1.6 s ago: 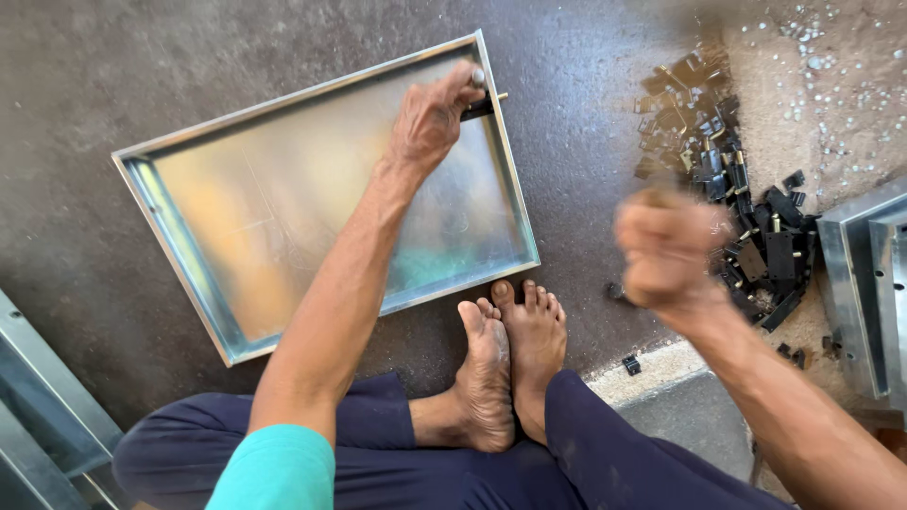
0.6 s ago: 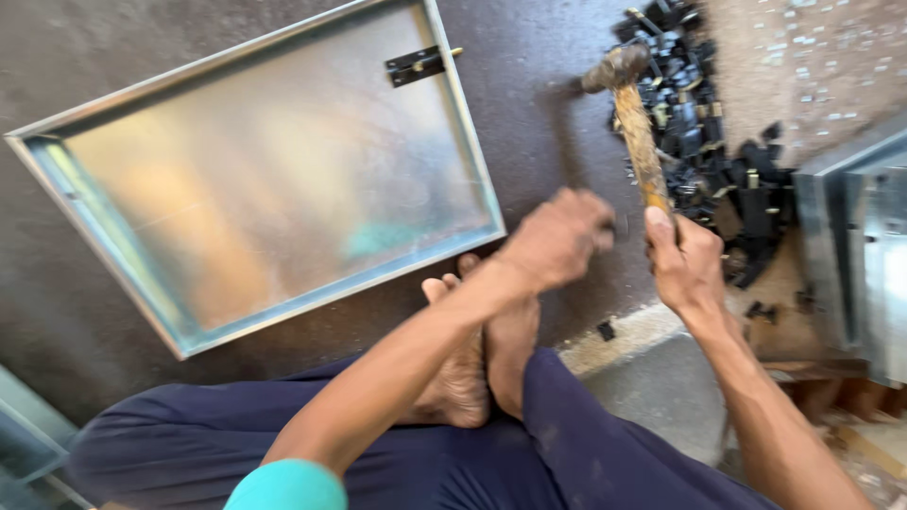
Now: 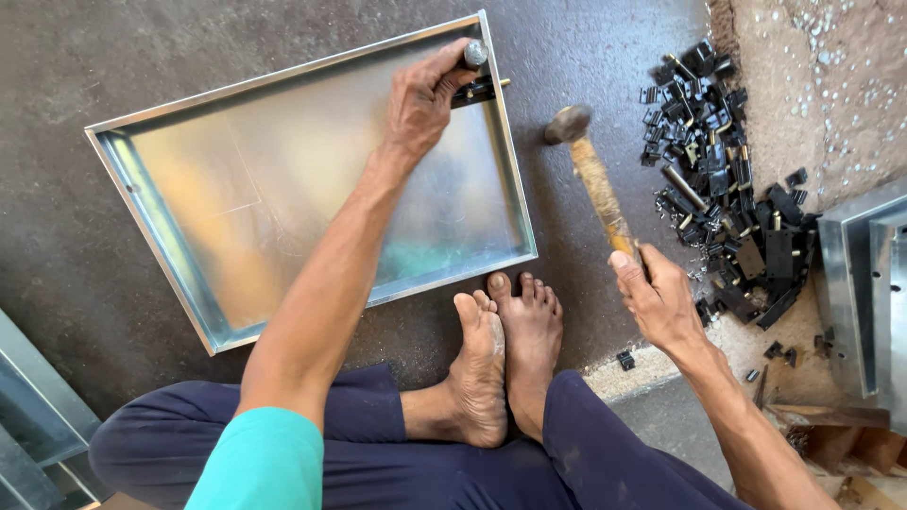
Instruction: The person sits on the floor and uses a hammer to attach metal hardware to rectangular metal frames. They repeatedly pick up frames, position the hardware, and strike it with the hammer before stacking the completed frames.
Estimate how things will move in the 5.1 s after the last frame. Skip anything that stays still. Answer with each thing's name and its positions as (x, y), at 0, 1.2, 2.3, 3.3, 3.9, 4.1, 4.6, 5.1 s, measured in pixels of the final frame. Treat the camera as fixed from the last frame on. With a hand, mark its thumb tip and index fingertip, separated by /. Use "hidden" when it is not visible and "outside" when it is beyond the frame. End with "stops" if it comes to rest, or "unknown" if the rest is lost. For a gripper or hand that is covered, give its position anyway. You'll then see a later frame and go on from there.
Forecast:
rectangular sheet-metal frame: (312, 184) (312, 184) (326, 209) (218, 116) (320, 199) (320, 204) (225, 164) (310, 206)
wooden-handled hammer: (598, 191) (616, 231) (612, 301) stops
thick dark steel punch: (473, 55) (509, 99) (619, 252) stops
black sliding bolt latch: (475, 92) hidden (479, 84) hidden (457, 98) (452, 99) (442, 90) (431, 81)
left hand: (474, 69)/(477, 35) (492, 92)/(490, 68) (387, 292)/(371, 287) (258, 82)/(248, 120) (416, 291)/(402, 293) (422, 294)/(402, 293) (283, 141)/(254, 156) (424, 277)/(408, 279)
right hand: (620, 253)/(620, 279) (623, 276)/(635, 288) (573, 226)/(567, 207) (453, 112)/(459, 89) (521, 114)/(526, 97) (527, 107)/(535, 94) (447, 104)/(448, 91) (614, 294)/(658, 268)

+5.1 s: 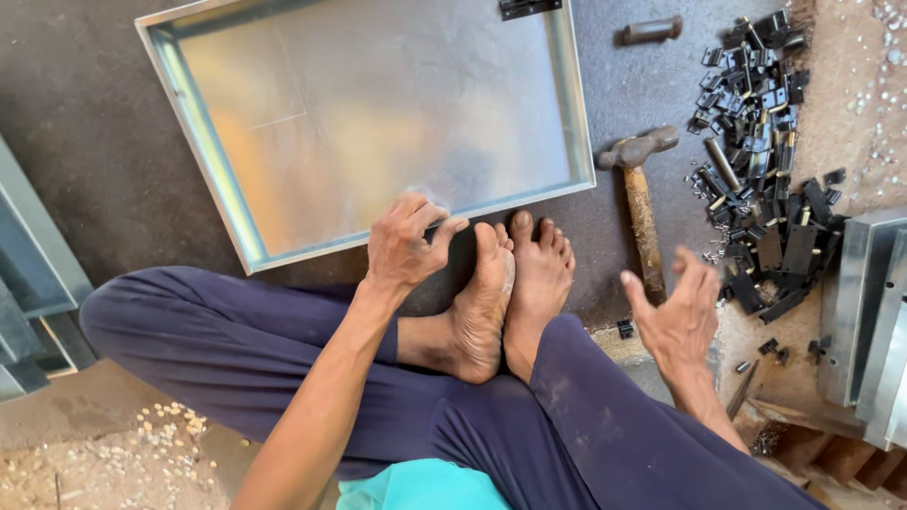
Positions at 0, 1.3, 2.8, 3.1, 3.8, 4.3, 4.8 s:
rectangular sheet-metal frame: (376, 113) (386, 104) (394, 106) (396, 105) (401, 102) (412, 99) (462, 94)
wooden-handled hammer: (642, 213) (589, 115) (684, 86) (653, 84) (744, 135) (701, 137) (687, 176)
black sliding bolt latch: (530, 6) (559, 0) (560, 18) (559, 17) (557, 16) (590, 2) outside
left hand: (460, 219)/(443, 219) outside (524, 3)/outside unknown
right hand: (634, 276)/(682, 258) (607, 183)/(600, 214) (652, 179)/(632, 202) (647, 184)/(630, 204) (646, 173)/(634, 183) (694, 202)/(685, 236) (667, 229)/(698, 196)

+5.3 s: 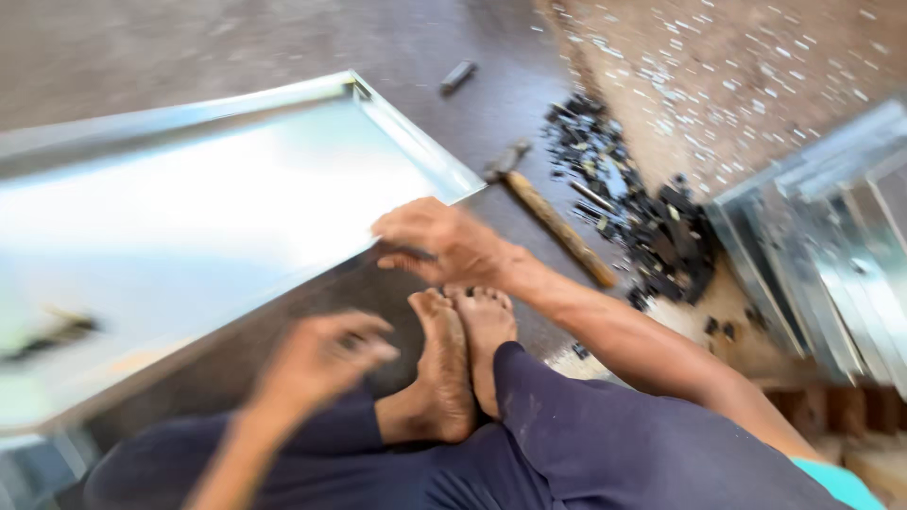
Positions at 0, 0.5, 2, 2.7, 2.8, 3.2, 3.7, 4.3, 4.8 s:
rectangular sheet-metal frame: (198, 241) (313, 183) (273, 187) stops
wooden-handled hammer: (553, 222) (553, 222) (553, 222) (553, 222) (553, 222) (553, 222) (531, 200) (453, 200) (605, 243)
thin silver metal punch: (592, 197) (592, 197) (592, 197) (592, 197) (592, 197) (592, 197) (592, 197) (592, 197) (554, 157)
black sliding bolt latch: (54, 337) (237, 251) (191, 265) stops
black sliding bolt latch: hidden hidden (404, 206) (406, 200) (412, 195) (417, 190) stops
left hand: (381, 332)/(369, 307) (420, 264)/(406, 253) (394, 217)/(399, 206) (402, 216)/(397, 203) (404, 215)/(399, 201) (412, 207)/(407, 197) (413, 207)/(407, 202) (419, 202)/(408, 208) (502, 227)/(517, 204)
right hand: (408, 244)/(410, 217) (664, 219)/(689, 197) (437, 227)/(431, 218) (422, 212)/(439, 216) (428, 208)/(442, 213) (456, 206)/(469, 198) (557, 257)/(564, 261) (485, 249)/(502, 267) (610, 300)/(606, 328)

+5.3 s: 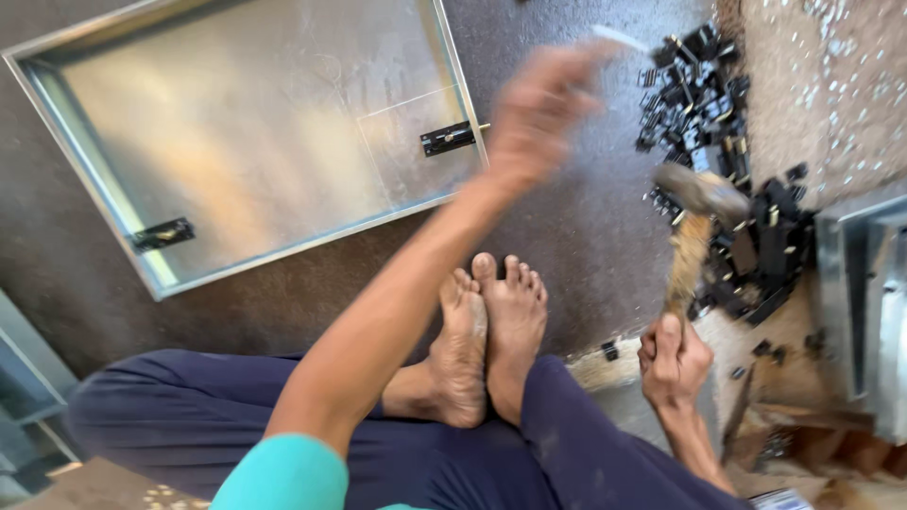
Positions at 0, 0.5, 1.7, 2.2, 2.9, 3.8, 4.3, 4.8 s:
rectangular sheet-metal frame: (252, 127) (252, 127) (252, 127) (252, 127) (252, 127) (252, 127) (252, 127) (138, 171)
wooden-handled hammer: (689, 258) (606, 168) (651, 216) (570, 214) (703, 150) (604, 258) stops
thin silver metal punch: (619, 38) (455, 111) (629, 127) stops
thick dark steel punch: hidden outside hidden (459, 104) (468, 100) (575, 147) (575, 147) hidden
black sliding bolt latch: (162, 235) (162, 235) (162, 235) (162, 235) (162, 235) (162, 235) (162, 235) (20, 236)
left hand: (579, 107)/(598, 76) (453, 117)/(458, 99) unknown
right hand: (669, 318)/(649, 340) (622, 261)/(611, 286) (646, 277)/(634, 308) (583, 272)/(578, 301) (629, 261)/(611, 256) (649, 199)/(659, 185) (588, 245)/(590, 240) (447, 159)/(463, 124)

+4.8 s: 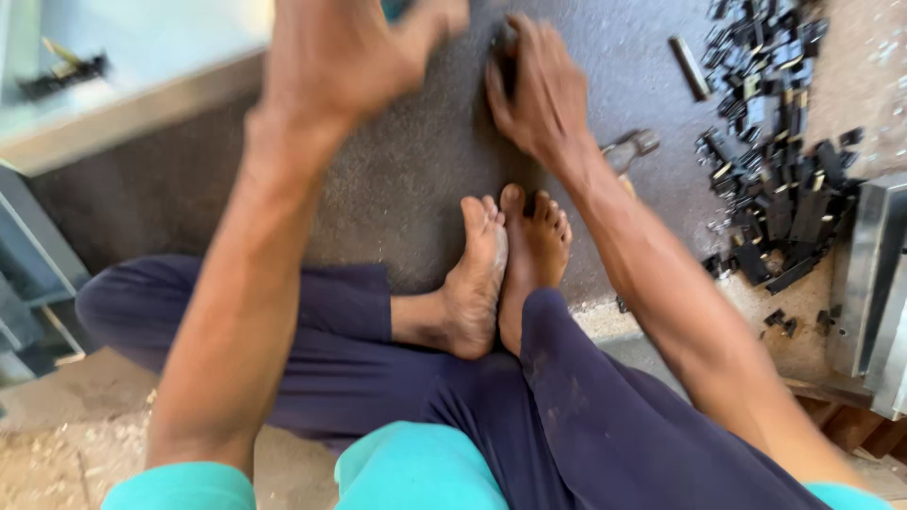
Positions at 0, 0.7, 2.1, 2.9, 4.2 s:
rectangular sheet-metal frame: (184, 28) (328, 63) (330, 52) (327, 7) (372, 22)
wooden-handled hammer: (625, 177) (622, 148) (629, 102) (865, 84) (658, 137)
black sliding bolt latch: (64, 76) (198, 122) (214, 134) (222, 118) (260, 108)
black sliding bolt latch: (502, 38) (506, 26) (531, 21) (542, 5) (489, 40)
left hand: (449, 44)/(416, 23) (464, 114)/(452, 106) outside/(473, 3) outside (365, 113)/(379, 123)
right hand: (496, 76)/(520, 36) (626, 238)/(632, 223) (608, 205)/(599, 218) (716, 189)/(676, 178) (452, 134)/(443, 85)

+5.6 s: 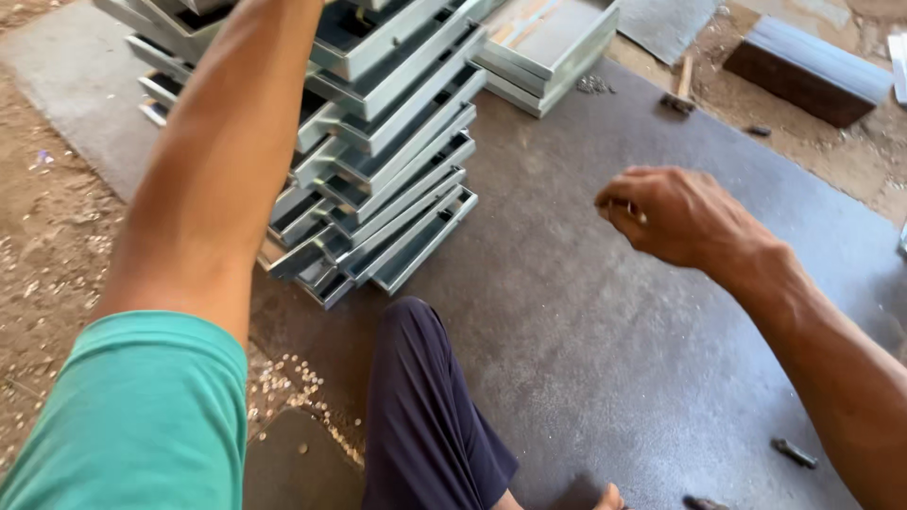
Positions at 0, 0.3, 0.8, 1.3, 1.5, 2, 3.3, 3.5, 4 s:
rectangular sheet-metal frame: hidden (232, 29) (270, 21) hidden hidden hidden hidden hidden hidden
rectangular sheet-metal frame: hidden hidden hidden hidden hidden outside (747, 442) (762, 444) (762, 444)
black sliding bolt latch: hidden hidden hidden hidden hidden hidden hidden outside (705, 489)
left hand: (463, 74)/(454, 79) (416, 62)/(404, 58) (343, 67)/(333, 58) (734, 341)/(737, 329) outside outside outside outside (679, 486)/(720, 484)
right hand: (612, 220)/(607, 214) (618, 223)/(613, 218) (632, 218)/(625, 209) (906, 450)/(898, 436) outside outside outside outside outside

